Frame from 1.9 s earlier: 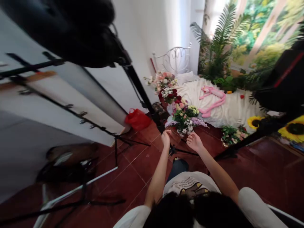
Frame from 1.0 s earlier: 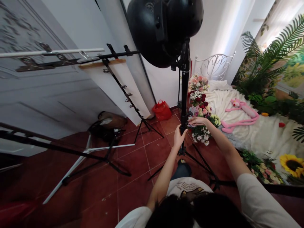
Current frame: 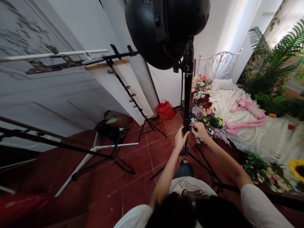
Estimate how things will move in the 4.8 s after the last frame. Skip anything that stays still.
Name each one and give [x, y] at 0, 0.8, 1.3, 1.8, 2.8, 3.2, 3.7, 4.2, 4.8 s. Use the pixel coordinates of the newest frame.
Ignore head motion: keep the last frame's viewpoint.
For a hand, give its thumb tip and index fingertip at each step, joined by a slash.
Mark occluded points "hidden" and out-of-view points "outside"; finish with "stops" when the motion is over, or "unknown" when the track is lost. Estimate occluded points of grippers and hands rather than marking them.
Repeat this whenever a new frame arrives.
black light stand with dome lamp: [188, 95] [190, 88] [189, 85] [189, 86] [189, 87] [188, 117] stops
left hand: [188, 132]/[185, 127] [188, 132]/[185, 127] [187, 130]/[186, 126] [186, 130]/[185, 126] [186, 132]/[184, 128] [208, 150]/[209, 150] [282, 203]/[283, 199] [278, 201]/[276, 199] [277, 202]/[277, 196]
right hand: [192, 129]/[190, 127] [178, 120]/[180, 122] [182, 118]/[181, 114] [189, 123]/[190, 122] [189, 122]/[191, 123] [219, 159]/[216, 160] [270, 213]/[265, 214] [265, 203]/[264, 213] outside

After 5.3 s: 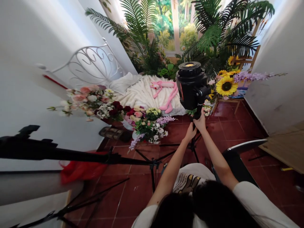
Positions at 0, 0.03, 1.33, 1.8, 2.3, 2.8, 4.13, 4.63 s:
black light stand with dome lamp: [71, 156] [71, 156] [71, 156] [71, 156] outside outside outside outside
black LED studio light with red stripe on stand: [192, 89] [191, 90] [190, 93] [184, 106] stops
right hand: [192, 117]/[196, 111] [192, 118]/[196, 112] [195, 135]/[199, 135] [162, 134]/[163, 136] unknown

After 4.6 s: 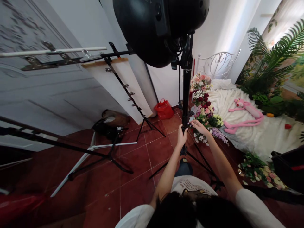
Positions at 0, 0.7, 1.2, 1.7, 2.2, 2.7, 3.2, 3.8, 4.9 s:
black light stand with dome lamp: [186, 94] [187, 93] [194, 116] stops
black LED studio light with red stripe on stand: [290, 170] [290, 170] [290, 170] [290, 170] outside outside outside outside outside
left hand: [187, 128]/[185, 124] [187, 129]/[184, 125] [204, 153]/[204, 154] [262, 188]/[264, 186] [265, 190]/[264, 189] [264, 190]/[266, 188] [261, 193]/[267, 189] [264, 191]/[267, 188] [254, 182]/[256, 179]
right hand: [191, 124]/[191, 123] [188, 120]/[189, 122] [217, 165]/[215, 166] [259, 210]/[248, 203] [266, 204]/[259, 212] [258, 199]/[265, 213] [269, 183]/[272, 183] [298, 194]/outside [249, 193]/[253, 199]

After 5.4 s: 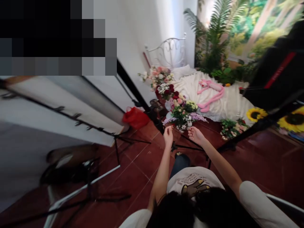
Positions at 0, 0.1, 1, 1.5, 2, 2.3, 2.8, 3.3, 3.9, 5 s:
black light stand with dome lamp: [133, 89] [133, 89] [137, 89] [135, 89] [125, 77] [121, 75] [126, 76] [123, 77] [161, 115] [161, 115]
left hand: [170, 127]/[172, 127] [164, 128]/[167, 128] [156, 125]/[153, 122] [156, 125]/[153, 122] [155, 122]/[153, 119] [154, 114]/[154, 114] [154, 114]/[155, 116] [154, 114]/[155, 116] [186, 137]/[185, 135] [235, 129]/[239, 139]
right hand: [190, 127]/[190, 130] [182, 124]/[182, 126] [161, 120]/[160, 118] [160, 125]/[156, 121] [142, 114]/[145, 113] [143, 105]/[142, 105] [157, 117]/[158, 116] unknown

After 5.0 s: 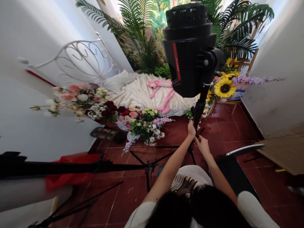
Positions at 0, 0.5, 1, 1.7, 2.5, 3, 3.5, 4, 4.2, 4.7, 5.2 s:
black light stand with dome lamp: [71, 168] [71, 168] [71, 168] [71, 168] [71, 168] [71, 168] outside outside outside outside outside
black LED studio light with red stripe on stand: [189, 58] [189, 60] [186, 96] [189, 95] [176, 114] stops
right hand: [193, 137]/[195, 140] [191, 112]/[200, 102] [191, 124]/[195, 118] [198, 134]/[198, 141] [184, 141]/[187, 145] [113, 156]/[118, 159] [97, 157]/[97, 153] [101, 160]/[96, 158] [97, 168]/[87, 165] [52, 183]/[65, 168] [74, 178]/[75, 167]

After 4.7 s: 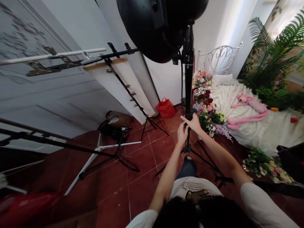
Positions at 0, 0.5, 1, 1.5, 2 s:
black light stand with dome lamp: [189, 90] [188, 92] [188, 91] [187, 92] [176, 89]
left hand: [188, 126]/[187, 122] [188, 127]/[187, 123] [188, 126]/[186, 122] [187, 129]/[186, 125] [229, 157]/[229, 157]
right hand: [182, 117]/[186, 115] [185, 123]/[187, 118] [192, 120]/[193, 119] [196, 122]/[196, 123] [238, 175]/[235, 173]

